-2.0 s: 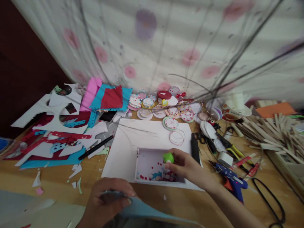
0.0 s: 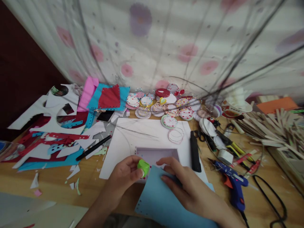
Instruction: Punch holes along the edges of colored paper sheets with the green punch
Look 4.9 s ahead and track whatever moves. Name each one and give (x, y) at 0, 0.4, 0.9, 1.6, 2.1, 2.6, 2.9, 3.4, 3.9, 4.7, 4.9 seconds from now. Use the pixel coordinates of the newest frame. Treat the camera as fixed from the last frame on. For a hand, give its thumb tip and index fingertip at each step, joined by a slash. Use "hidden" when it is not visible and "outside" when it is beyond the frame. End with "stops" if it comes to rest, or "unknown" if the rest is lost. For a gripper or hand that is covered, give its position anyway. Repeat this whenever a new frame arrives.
green hole punch: (143, 168) (144, 170) (145, 176) (149, 180) (148, 179) (149, 174) (149, 170) (150, 167) (150, 166) (127, 167) (133, 171)
light blue paper sheet: (165, 201) (166, 203) (171, 204) (166, 205) (165, 207) (165, 204) (169, 202) (170, 199) (171, 199) (168, 185) (160, 195)
left hand: (145, 170)/(145, 164) (148, 174)/(144, 166) (149, 184)/(146, 171) (155, 194)/(152, 173) (154, 189)/(151, 172) (153, 181)/(151, 168) (154, 176)/(154, 166) (153, 173)/(155, 166) (152, 173)/(155, 165) (129, 172)/(134, 161) (133, 177)/(134, 164)
right hand: (165, 178)/(158, 166) (166, 179)/(157, 169) (166, 180)/(157, 173) (160, 178)/(159, 180) (158, 176)/(159, 181) (157, 170)/(159, 176) (153, 193)/(148, 164) (149, 185)/(141, 167) (148, 180)/(140, 164) (174, 162)/(173, 167) (173, 167)/(171, 156)

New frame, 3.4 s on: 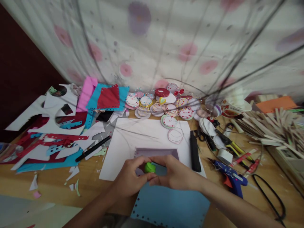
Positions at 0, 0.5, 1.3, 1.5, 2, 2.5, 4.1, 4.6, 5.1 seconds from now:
green hole punch: (150, 168) (150, 167) (127, 169) (133, 173) (160, 171) (189, 178) outside (184, 174) (178, 169)
light blue paper sheet: (170, 199) (171, 200) (168, 186) (161, 196) (170, 202) (128, 195) outside (154, 198) (157, 188)
left hand: (153, 173)/(155, 166) (152, 173)/(155, 166) (129, 173)/(134, 162) (133, 179)/(134, 165) (156, 184)/(150, 154) (130, 168)/(134, 168) outside (142, 164)/(145, 163) (142, 166)/(143, 169)
right hand: (149, 186)/(141, 168) (148, 181)/(140, 165) (174, 163)/(173, 168) (173, 168)/(171, 157) (164, 178)/(160, 165) (186, 181)/(190, 171) outside (179, 185)/(181, 169) (171, 183)/(172, 168)

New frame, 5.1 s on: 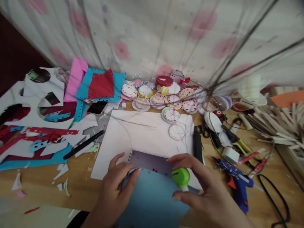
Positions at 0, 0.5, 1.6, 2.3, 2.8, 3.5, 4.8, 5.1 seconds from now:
green hole punch: (181, 177) (168, 174) (157, 183) (157, 184) (156, 183) (154, 182) (160, 159) (163, 159)
light blue paper sheet: (154, 199) (150, 207) (155, 210) (156, 212) (154, 212) (154, 212) (146, 206) (146, 208)
left hand: (137, 171)/(139, 174) (142, 181)/(143, 181) (144, 182)/(146, 184) (143, 183)/(146, 185) (142, 182)/(144, 184) (153, 199)/(154, 177) (140, 183)/(145, 184) (139, 183)/(143, 184)
right hand: (172, 194)/(174, 175) (160, 191)/(162, 171) (158, 201)/(155, 185) (158, 205)/(154, 185) (152, 200)/(153, 187) (155, 192)/(153, 189) (162, 152)/(155, 165) (162, 166)/(162, 166)

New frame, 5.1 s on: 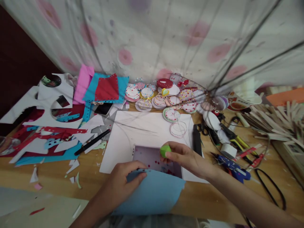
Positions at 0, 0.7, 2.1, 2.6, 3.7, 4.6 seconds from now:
green hole punch: (165, 151) (158, 173) (157, 169) (156, 172) (186, 160) (153, 189)
light blue paper sheet: (151, 193) (152, 197) (147, 202) (148, 204) (156, 204) (173, 199)
left hand: (145, 172)/(148, 174) (146, 172)/(151, 173) (161, 184)/(155, 165) (160, 188)/(153, 170) (124, 180)/(124, 181) (154, 182)/(156, 179)
right hand: (165, 155)/(164, 158) (156, 192)/(155, 174) (161, 178)/(151, 171) (161, 180)/(150, 173) (195, 165)/(173, 155) (158, 205)/(164, 191)

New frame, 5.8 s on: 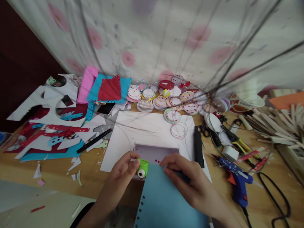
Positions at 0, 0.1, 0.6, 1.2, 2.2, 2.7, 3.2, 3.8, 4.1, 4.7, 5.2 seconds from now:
green hole punch: (143, 168) (143, 169) (144, 171) (148, 175) (148, 171) (148, 170) (152, 165) (151, 164) (152, 164) (149, 163) (122, 167)
light blue paper sheet: (171, 199) (171, 200) (170, 201) (168, 204) (169, 202) (169, 202) (173, 197) (173, 195) (174, 195) (173, 195) (185, 202)
left hand: (138, 158)/(139, 161) (139, 159)/(140, 164) (142, 160)/(143, 164) (153, 185)/(153, 170) (153, 180)/(153, 162) (156, 178)/(153, 167) (156, 173)/(157, 164) (155, 171)/(157, 168) (158, 170)/(156, 169) (154, 177)/(153, 161) (124, 171)/(127, 160)
right hand: (167, 170)/(162, 170) (167, 171)/(162, 171) (164, 170)/(159, 169) (160, 171)/(157, 174) (159, 168)/(155, 172) (159, 168)/(155, 172) (155, 186)/(148, 157) (152, 178)/(143, 164) (153, 177)/(145, 166) (163, 169)/(164, 177) (193, 173)/(189, 170)

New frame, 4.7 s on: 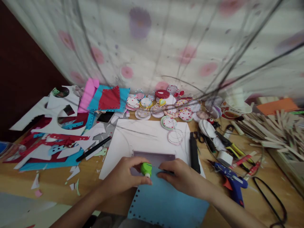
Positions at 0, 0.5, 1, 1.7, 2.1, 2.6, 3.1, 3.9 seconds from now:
green hole punch: (146, 169) (121, 173) (118, 162) (143, 177) (157, 183) (161, 182) (178, 178) (203, 188)
light blue paper sheet: (170, 199) (180, 206) (149, 180) (148, 190) (148, 190) (148, 190) (150, 193) (161, 197)
shallow white box with paper dots: (153, 168) (153, 168) (140, 150) (139, 147) (139, 147) (139, 147) (139, 147) (154, 160)
left hand: (151, 183)/(151, 167) (123, 177)/(126, 167) (125, 168)/(122, 154) (147, 184)/(147, 169) (155, 192)/(158, 173) (163, 193)/(163, 169) (146, 167)/(147, 155) (148, 173)/(148, 173)
right hand: (160, 175)/(162, 183) (188, 178)/(185, 175) (168, 158)/(166, 161) (182, 183)/(185, 180) (159, 200)/(161, 174) (167, 190)/(163, 177) (185, 177)/(177, 174) (201, 190)/(193, 183)

